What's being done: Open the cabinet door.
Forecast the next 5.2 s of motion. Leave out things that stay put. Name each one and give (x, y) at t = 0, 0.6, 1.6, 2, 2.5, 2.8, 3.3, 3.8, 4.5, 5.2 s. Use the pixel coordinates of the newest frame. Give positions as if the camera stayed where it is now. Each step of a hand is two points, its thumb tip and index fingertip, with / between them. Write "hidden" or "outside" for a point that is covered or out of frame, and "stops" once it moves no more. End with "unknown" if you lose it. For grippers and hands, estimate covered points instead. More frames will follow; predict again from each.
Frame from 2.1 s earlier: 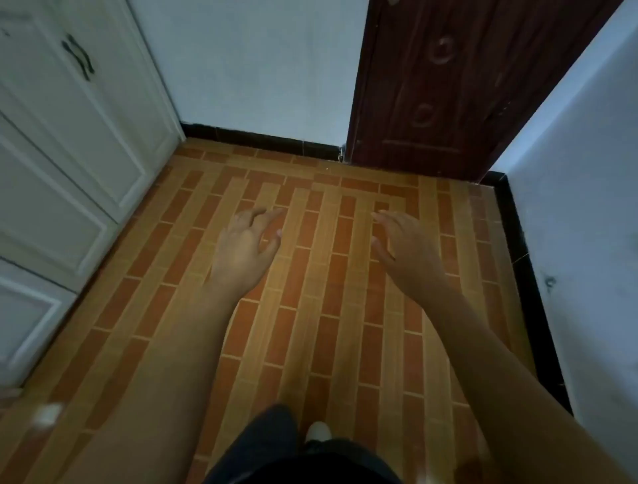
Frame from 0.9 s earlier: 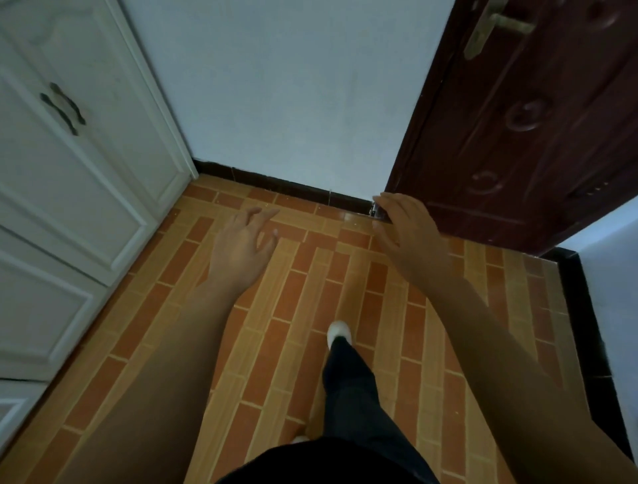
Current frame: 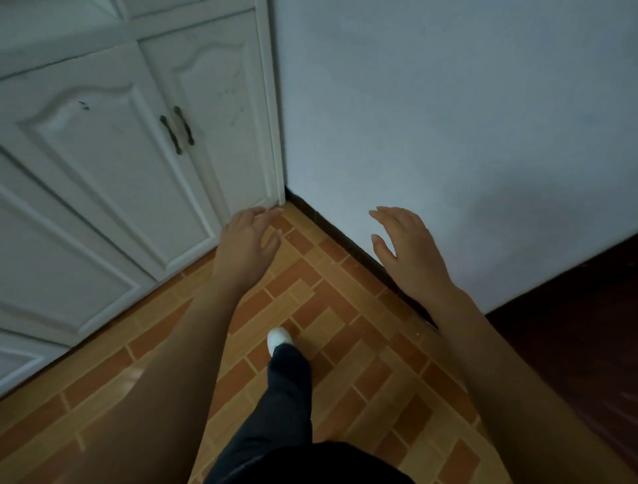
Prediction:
white-framed glass cabinet door: (189, 6) (189, 6) (189, 6) (189, 6) (189, 6) (189, 6) outside outside outside outside
left hand: (278, 230)/(276, 209) (211, 110)/(208, 96) outside outside outside outside outside (109, 28)/(97, 15) (103, 41)/(96, 28) (116, 37)/(104, 20)
right hand: (375, 234)/(372, 211) (276, 105)/(273, 96) outside outside outside outside outside outside outside outside

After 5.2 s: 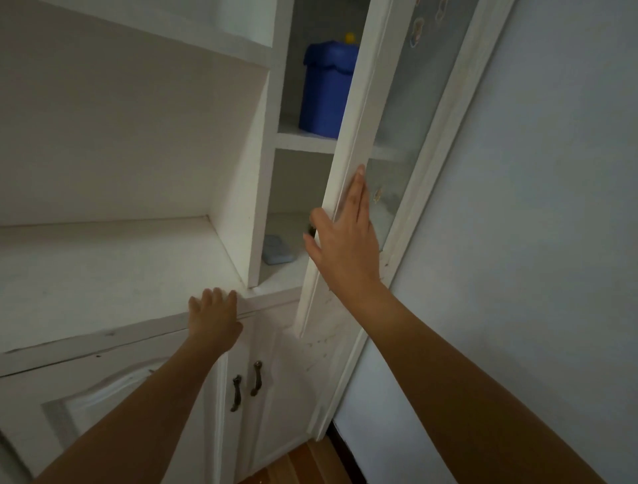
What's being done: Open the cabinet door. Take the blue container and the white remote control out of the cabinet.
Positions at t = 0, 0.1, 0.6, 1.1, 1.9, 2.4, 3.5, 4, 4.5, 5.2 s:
white-framed glass cabinet door: (407, 115) (414, 121) (453, 130) (501, 151) (516, 160) (507, 161) (484, 139) stops
left hand: (238, 316)/(234, 293) (251, 307)/(248, 287) (356, 314)/(360, 269) (425, 332)/(435, 282) (492, 325)/(504, 281) (490, 320)/(506, 277) (304, 314)/(300, 290) (309, 297)/(304, 279) (298, 262)/(282, 237) (295, 256)/(272, 237)
right hand: (308, 228)/(321, 222) (321, 235)/(333, 231) (386, 267)/(409, 207) (479, 293)/(542, 227) (581, 303)/(626, 246) (568, 300)/(621, 247) (406, 286)/(401, 260) (383, 291)/(376, 274) (337, 270)/(332, 257) (338, 267)/(331, 258)

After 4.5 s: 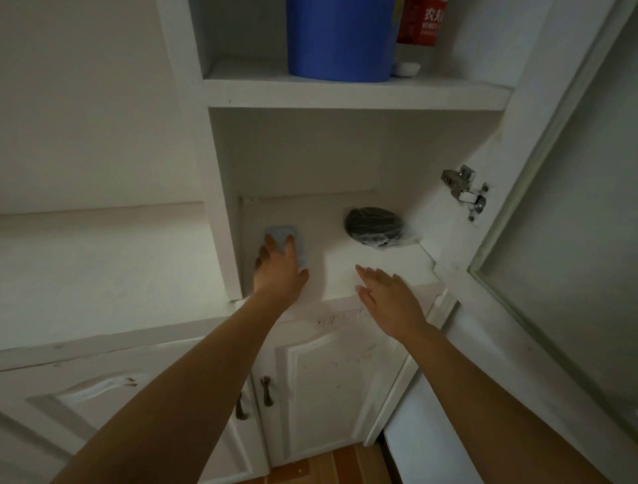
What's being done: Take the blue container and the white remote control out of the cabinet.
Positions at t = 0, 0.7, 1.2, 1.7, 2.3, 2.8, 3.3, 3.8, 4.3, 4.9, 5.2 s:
blue lidded container with yellow knob: (342, 32) (342, 32) (342, 32) (342, 32) (342, 32) outside (342, 6) (345, 5) outside (396, 39) (273, 144)
white rectangular remote control: (283, 242) (285, 243) (297, 246) (290, 220) (280, 168) (269, 107) (258, 105) (260, 103) (262, 117) (209, 222) (5, 326)
left hand: (306, 268)/(289, 233) (306, 257)/(281, 230) (316, 270)/(292, 231) (321, 260)/(290, 204) (322, 219)/(276, 138) (307, 158)/(271, 64) (294, 158)/(259, 77) (297, 155)/(264, 74) (304, 168)/(258, 80) (280, 273)/(166, 196) (137, 365)/outside
right hand: (358, 284)/(358, 262) (356, 282)/(358, 262) (359, 289)/(363, 266) (385, 235)/(383, 210) (396, 114)/(421, 66) (330, 50)/outside (320, 8)/outside (319, 5)/outside outside (395, 84)/outside (223, 251)/(355, 86)

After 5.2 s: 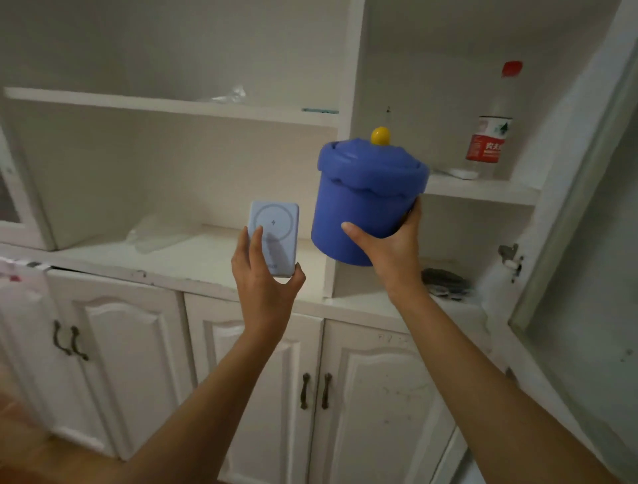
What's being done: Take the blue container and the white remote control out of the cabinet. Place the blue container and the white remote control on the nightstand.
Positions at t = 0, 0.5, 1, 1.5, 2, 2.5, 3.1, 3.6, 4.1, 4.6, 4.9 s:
blue lidded container with yellow knob: (369, 201) (167, 233) outside hidden hidden hidden hidden hidden hidden hidden hidden
white rectangular remote control: (272, 237) outside outside hidden hidden hidden hidden hidden hidden hidden hidden
left hand: (299, 265)/(259, 224) (64, 322)/outside unknown
right hand: (343, 223)/(400, 182) (126, 267)/(201, 211) outside unknown

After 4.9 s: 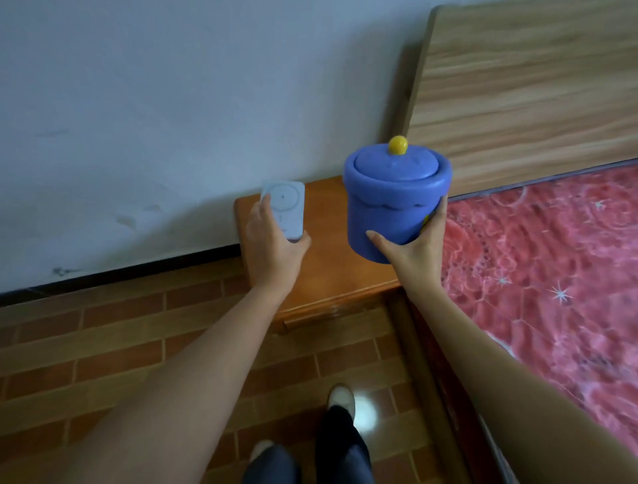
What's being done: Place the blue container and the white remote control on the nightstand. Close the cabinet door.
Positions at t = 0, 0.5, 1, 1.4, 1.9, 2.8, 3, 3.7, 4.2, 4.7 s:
blue lidded container with yellow knob: (396, 202) (364, 195) (352, 196) (346, 190) (346, 194) (344, 196) (345, 205) (345, 205) (345, 205) hidden
white rectangular remote control: (283, 210) (305, 226) (305, 231) (305, 235) (307, 236) (307, 236) (308, 238) (308, 238) (308, 238) hidden
left hand: (306, 233)/(269, 196) (320, 240)/(297, 214) (323, 240)/(299, 221) (324, 243)/(298, 226) (329, 245)/(298, 229) (326, 247)/(298, 230) (324, 247)/(297, 228) (194, 198)/(188, 179) outside unknown
right hand: (370, 230)/(433, 185) (356, 225)/(402, 199) (349, 229)/(389, 208) (345, 229)/(384, 207) (345, 233)/(376, 216) (347, 234)/(378, 213) (354, 238)/(381, 217) (296, 158)/(296, 133) outside unknown

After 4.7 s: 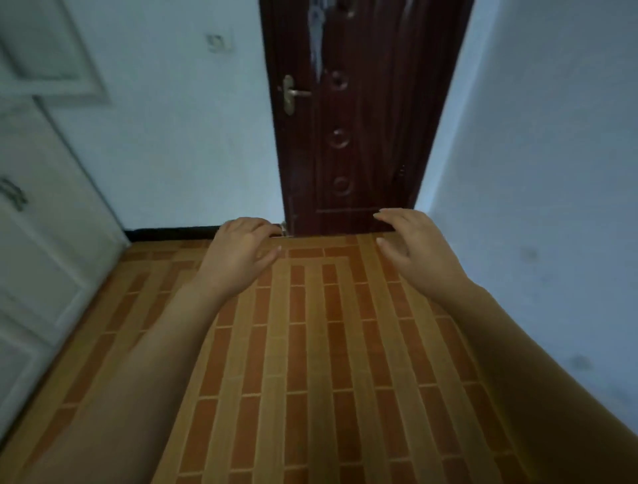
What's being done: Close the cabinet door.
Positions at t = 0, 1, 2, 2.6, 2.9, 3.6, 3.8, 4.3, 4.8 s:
left hand: (280, 246)/(279, 230) (95, 251)/(81, 240) (71, 155)/(64, 152) (83, 119)/(76, 116) (76, 119)/(69, 116) (21, 92)/(7, 83) (15, 89)/outside (35, 81)/(23, 71) (57, 85)/(43, 72)
right hand: (377, 236)/(374, 211) (192, 196)/(177, 179) (134, 126)/(127, 119) (134, 93)/(126, 87) (122, 93)/(114, 89) (66, 73)/(56, 67) (57, 68)/(47, 60) (85, 60)/(77, 52) (91, 45)/(84, 34)

